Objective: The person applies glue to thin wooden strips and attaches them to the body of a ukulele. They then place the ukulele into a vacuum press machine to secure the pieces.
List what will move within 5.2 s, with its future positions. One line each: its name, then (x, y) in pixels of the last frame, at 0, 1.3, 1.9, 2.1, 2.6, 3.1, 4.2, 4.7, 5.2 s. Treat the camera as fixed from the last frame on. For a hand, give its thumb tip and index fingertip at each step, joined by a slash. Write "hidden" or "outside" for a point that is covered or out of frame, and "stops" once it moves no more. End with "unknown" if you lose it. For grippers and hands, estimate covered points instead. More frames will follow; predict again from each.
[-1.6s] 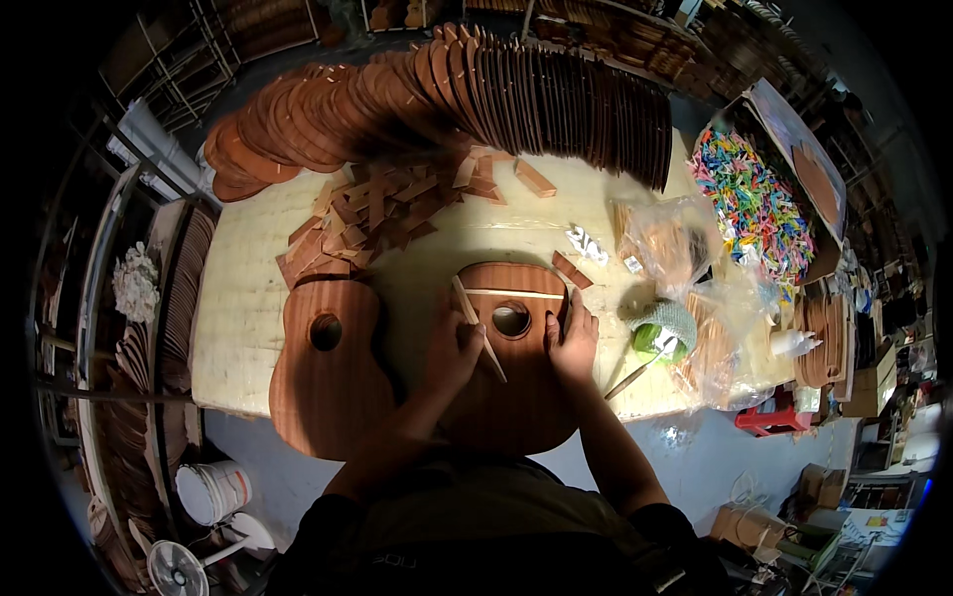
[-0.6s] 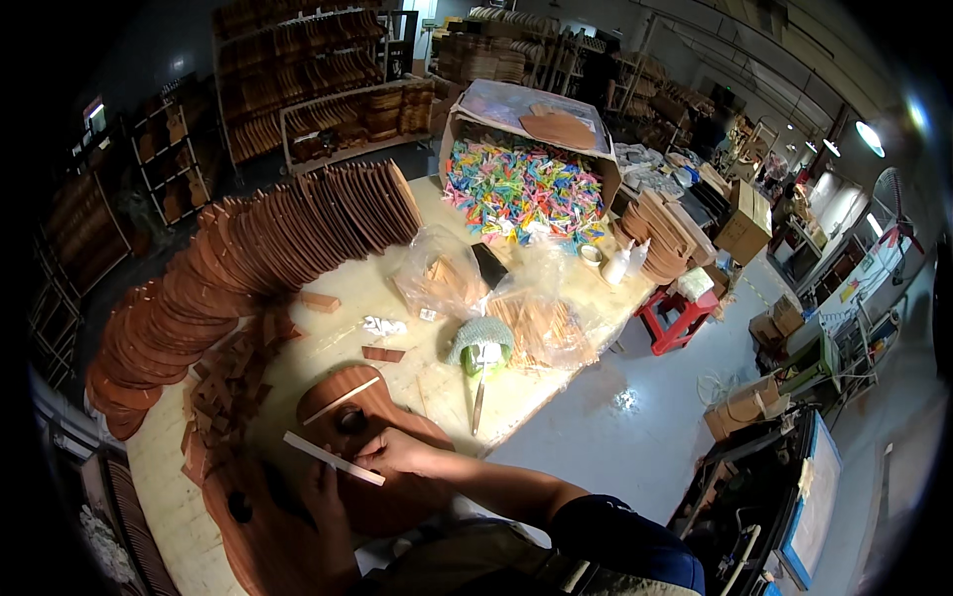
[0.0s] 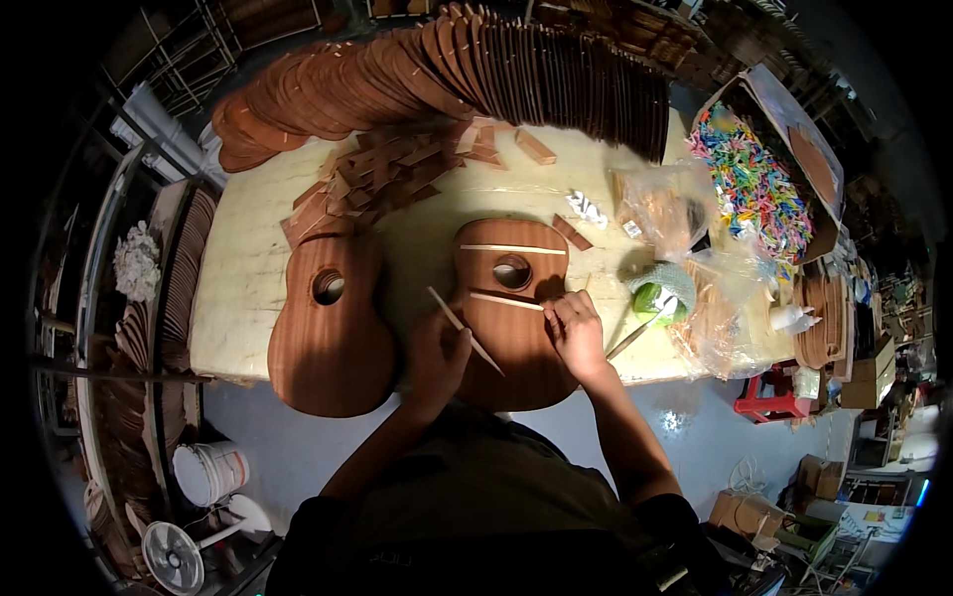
pale wooden cross brace: (465, 331) (458, 322) (324, 261) (324, 263) (335, 263) stops
pale wooden cross brace: (465, 331) (458, 322) (307, 301) (315, 302) (310, 298) (322, 301) (330, 312) stops
brown wooden bridge plate: (572, 234) (572, 234) (572, 234) (572, 234) (572, 234) (572, 234) (572, 234) (572, 231) (547, 246)
left hand: (464, 332)/(454, 310) (455, 329)/(452, 313) (308, 300)/(301, 299) (313, 298)/(306, 297) (307, 299)/(303, 296) (287, 331)/(294, 321) (305, 342)/(301, 315) (312, 338)/(301, 309) (452, 288)/(452, 272)
right hand: (550, 310)/(553, 309) (533, 320)/(540, 301) (373, 267)/(363, 255) (376, 264)/(369, 240) (378, 286)/(385, 262) (355, 317)/(350, 308) (383, 335)/(396, 312) (570, 243)/(575, 234) (486, 274)/(483, 261)

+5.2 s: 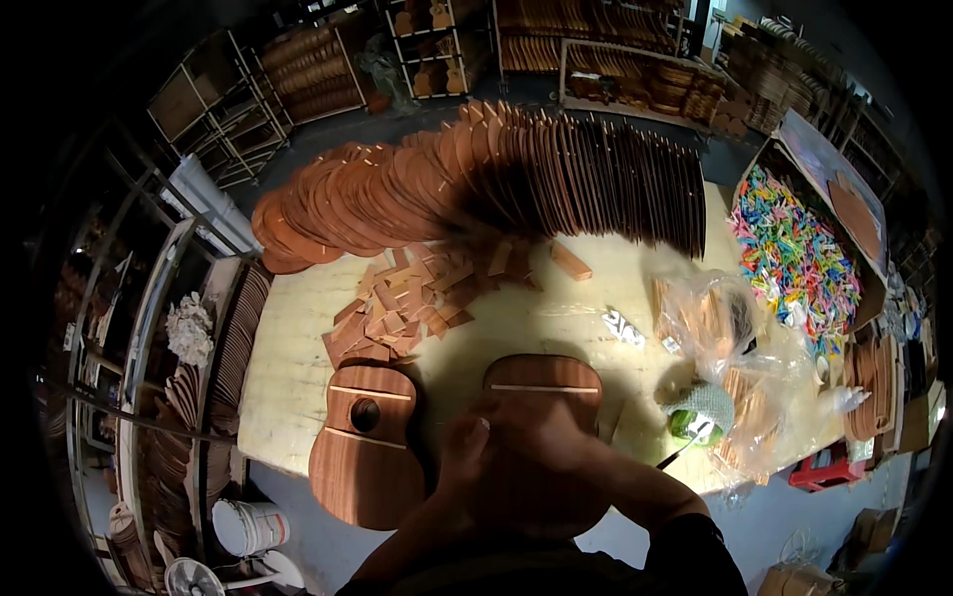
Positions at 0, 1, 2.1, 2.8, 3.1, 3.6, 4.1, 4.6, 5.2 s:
brown wooden bridge plate: (578, 376) (505, 428) (531, 462) (367, 594) outside (382, 551) (438, 527) (432, 481) outside
brown wooden bridge plate: hidden (596, 294) (560, 466) (430, 559) (370, 499) hidden hidden hidden hidden
dark brown wooden bridge plate: hidden (558, 306) (558, 306) (558, 306) (558, 306) (558, 306) (562, 298) (544, 343) (397, 519)
left hand: (478, 430)/(480, 411) (502, 439)/(504, 406) (531, 481)/(541, 447) outside/(368, 587) outside (382, 561)/(383, 541) (440, 537)/(434, 515) (437, 501)/(435, 471) outside
right hand: (511, 418)/(509, 405) (610, 301)/(609, 303) (577, 492)/(580, 482) (433, 552)/(433, 548) (364, 489)/(362, 486) (547, 434)/(548, 434) (572, 296)/(567, 285) (562, 357)/(552, 353) (403, 519)/(403, 518)

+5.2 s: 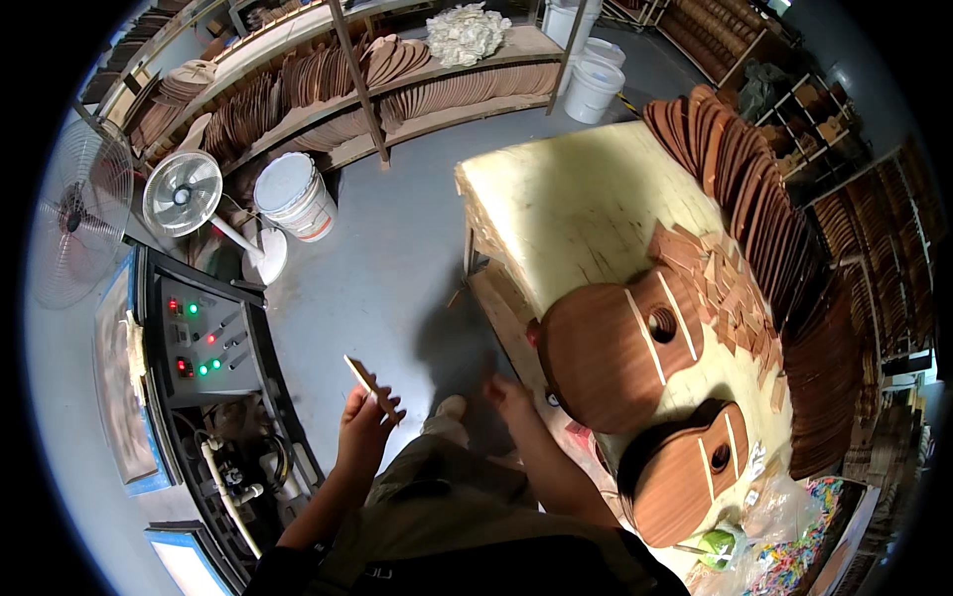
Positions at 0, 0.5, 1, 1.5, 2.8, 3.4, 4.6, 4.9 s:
brown wooden bridge plate: (371, 387) (394, 352) (421, 361) (662, 397) (673, 495) (689, 517) (681, 494) (681, 494)
brown wooden bridge plate: hidden hidden (720, 299) (699, 398) (678, 499) (694, 521) (667, 484) (664, 485)
glue brush: (706, 548) (706, 548) (706, 548) (706, 548) (707, 564) (711, 532) (689, 505) (686, 498)
left hand: (373, 397)/(374, 380) (392, 358)/(397, 343) (421, 363)/(426, 350) (655, 406)/(670, 388) (676, 491)/(680, 491) (699, 507)/(696, 518) (646, 495)/(662, 472) (644, 494)/(659, 471)
right hand: (496, 378)/(492, 375) (587, 333)/(585, 330) (705, 297)/(705, 297) (694, 432)/(704, 428) (706, 568)/(707, 562) (701, 555)/(714, 548) (669, 511)/(670, 511) (666, 510)/(671, 509)

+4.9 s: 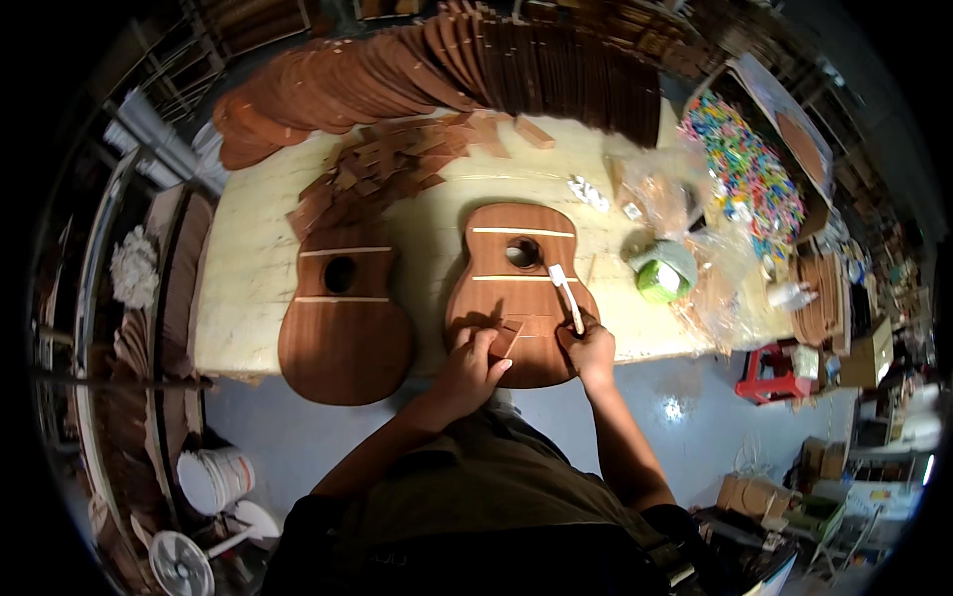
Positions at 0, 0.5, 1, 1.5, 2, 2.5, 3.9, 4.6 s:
brown wooden bridge plate: (506, 338) (422, 344) (345, 352) (357, 337) (362, 336) (346, 334) (336, 341) (336, 341)
glue brush: (569, 299) (445, 337) (345, 355) (378, 315) (383, 308) (352, 310) (640, 307) (638, 310)
left hand: (505, 362)/(492, 334) (398, 342)/(437, 336) (326, 374)/(334, 355) (323, 384)/(326, 361) (329, 384)/(333, 362) (322, 371)/(323, 349) (533, 370)/(542, 367) (529, 373)/(536, 365)
right hand: (563, 331)/(569, 322) (480, 347)/(486, 339) (351, 377)/(362, 372) (383, 345)/(386, 347) (384, 344)/(398, 331) (370, 335)/(377, 318) (639, 305)/(639, 309) (624, 198)/(630, 194)

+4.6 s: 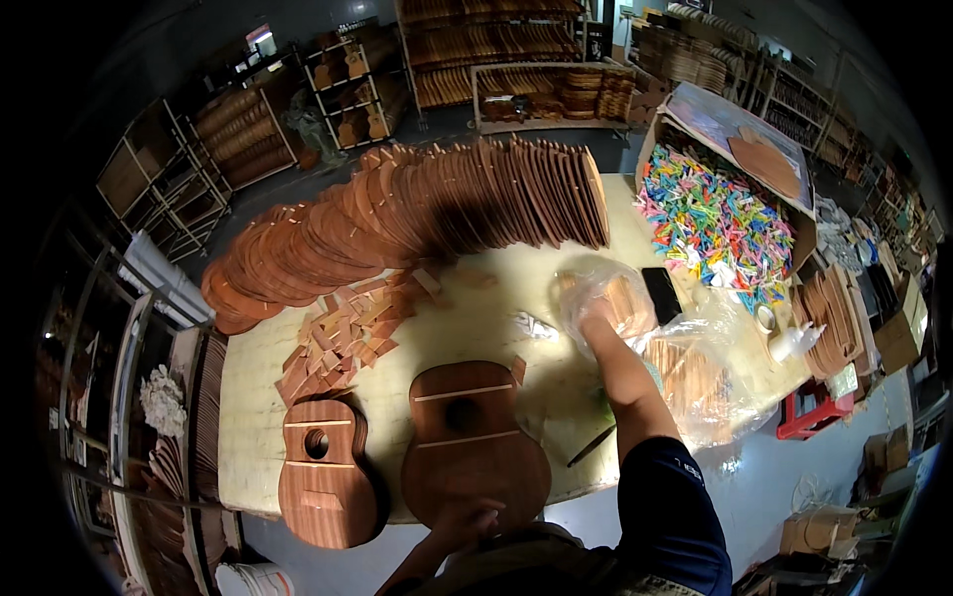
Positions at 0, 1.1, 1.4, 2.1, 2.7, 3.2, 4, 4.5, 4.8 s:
thin pale wooden strip: hidden (628, 341) (515, 492) (456, 536) (456, 536) (458, 541) (469, 531) (471, 526) (453, 503)
thin pale wooden strip: hidden (630, 336) (516, 492) (474, 527) (474, 527) (473, 532) (478, 524) (475, 521) (456, 499)
thin pale wooden strip: hidden (633, 331) (529, 482) (487, 521) (487, 521) (482, 525) (485, 519) (479, 516) (459, 495)
thin pale wooden strip: hidden (633, 332) (526, 484) (472, 506) (478, 510) (476, 520) (480, 523) (476, 519) (457, 497)
thin pale wooden strip: hidden (652, 289) (526, 484) (470, 502) (476, 503) (482, 497) (482, 497) (641, 336) hidden
left hand: (493, 518)/(501, 509) (489, 512)/(498, 506) (426, 482)/(429, 470) (465, 541)/(468, 534) (460, 528)/(470, 522) (462, 528)/(467, 521) (461, 524)/(472, 518) (460, 518)/(465, 513) (453, 503)/(454, 494)
right hand: (581, 305)/(587, 297) (654, 306)/(646, 309) (505, 486)/(510, 486) (520, 518)/(526, 492) (518, 504)/(518, 496) (509, 517)/(502, 512) (519, 504)/(522, 492) (647, 335)/(654, 336) (598, 425)/(601, 429)

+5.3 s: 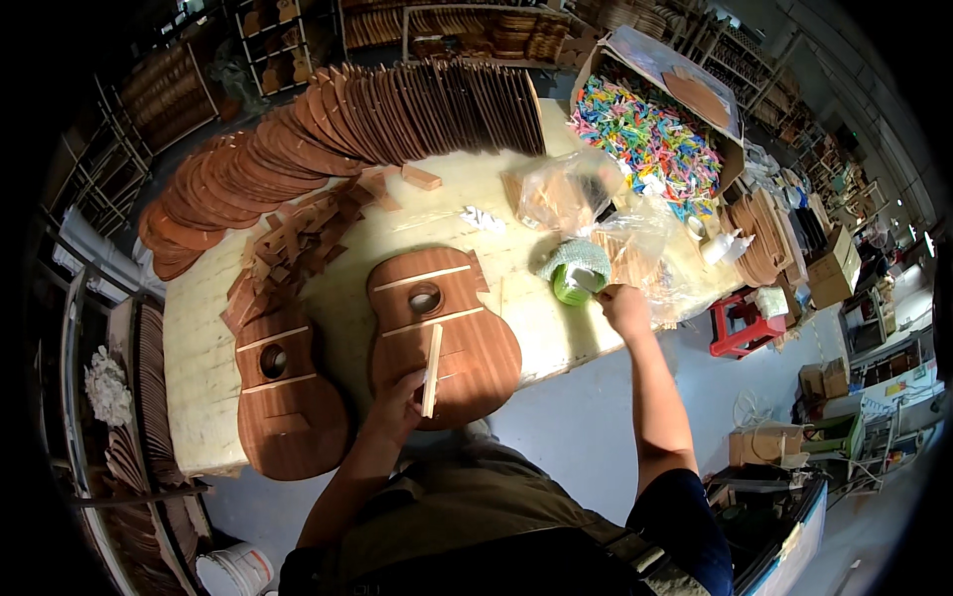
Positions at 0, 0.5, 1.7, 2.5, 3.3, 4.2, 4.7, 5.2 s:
glue brush: (599, 294) (495, 334) (549, 318) stops
thin pale wooden strip: (432, 371) (454, 369) (426, 373) (473, 349) (463, 358) stops
thin pale wooden strip: (432, 371) (457, 368) (427, 372) (413, 376) (409, 375) (424, 362) (395, 381) (395, 381)
thin pale wooden strip: (432, 371) (460, 366) (429, 371) (419, 373) (418, 373) (301, 423) (296, 409) (323, 408)
thin pale wooden strip: (432, 371) (458, 367) (428, 372) (413, 376) (410, 375) (293, 424) (283, 415) (269, 416)
left hand: (416, 368)/(428, 372) (446, 367)/(468, 365) (418, 377)/(432, 360) (419, 379)/(420, 370) (414, 383)/(409, 374) (296, 428)/(297, 418) (293, 425)/(290, 414) (275, 432)/(270, 417)
right hand: (600, 293)/(603, 296) (524, 356)/(527, 339) (556, 309)/(559, 309) (499, 371)/(499, 361) (433, 393)/(434, 391) (430, 389)/(433, 381) (304, 444)/(311, 433) (337, 433)/(335, 425)

